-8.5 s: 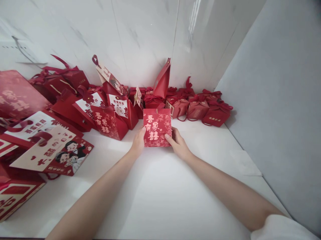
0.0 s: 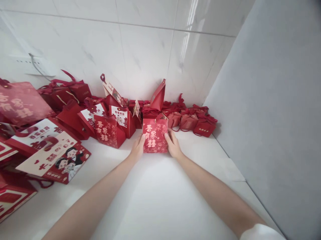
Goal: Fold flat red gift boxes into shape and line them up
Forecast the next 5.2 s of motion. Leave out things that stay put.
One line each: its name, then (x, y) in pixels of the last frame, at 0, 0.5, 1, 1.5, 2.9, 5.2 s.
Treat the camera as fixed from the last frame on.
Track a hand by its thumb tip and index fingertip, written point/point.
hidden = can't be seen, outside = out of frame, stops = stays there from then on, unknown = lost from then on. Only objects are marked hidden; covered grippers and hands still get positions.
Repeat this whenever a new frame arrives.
red floral gift box with gold characters and strap: (155, 136) (159, 133) (155, 137) (155, 136) (151, 136) (149, 140)
left hand: (145, 134)/(150, 133) (156, 145)/(150, 129) (149, 138)/(151, 130) (149, 138)/(152, 131) (142, 133)/(144, 130) (142, 145)/(140, 132)
right hand: (166, 134)/(165, 129) (165, 137)/(165, 127) (160, 144)/(162, 128) (158, 147)/(160, 129) (166, 136)/(165, 134) unknown

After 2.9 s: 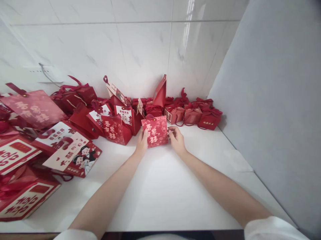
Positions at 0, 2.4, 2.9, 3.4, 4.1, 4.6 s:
red floral gift box with gold characters and strap: (155, 131) (154, 135) (156, 132) (156, 130) (164, 135) (163, 134)
left hand: (146, 129)/(148, 127) (148, 140)/(145, 128) (155, 140)/(151, 131) (146, 132)/(150, 131) (160, 141)/(157, 130) (157, 139)/(156, 132)

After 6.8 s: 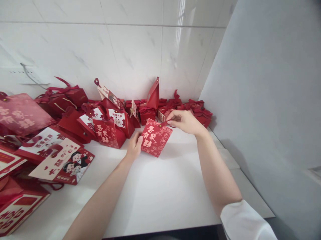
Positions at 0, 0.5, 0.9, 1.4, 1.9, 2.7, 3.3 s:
red floral gift box with gold characters and strap: (155, 138) (150, 133) (155, 141) (156, 135) (156, 137) (157, 138) (152, 137)
left hand: (142, 136)/(145, 134) (138, 133)/(142, 132) (139, 136)/(141, 126) (150, 139)/(144, 136) (146, 136)/(145, 142) (142, 134)/(150, 142) (144, 141)/(142, 133)
right hand: (168, 122)/(168, 123) (161, 134)/(162, 129) (165, 135)/(166, 131) (165, 137)/(167, 128) (166, 138)/(163, 132) (169, 139)/(167, 135) (161, 142)/(165, 138)

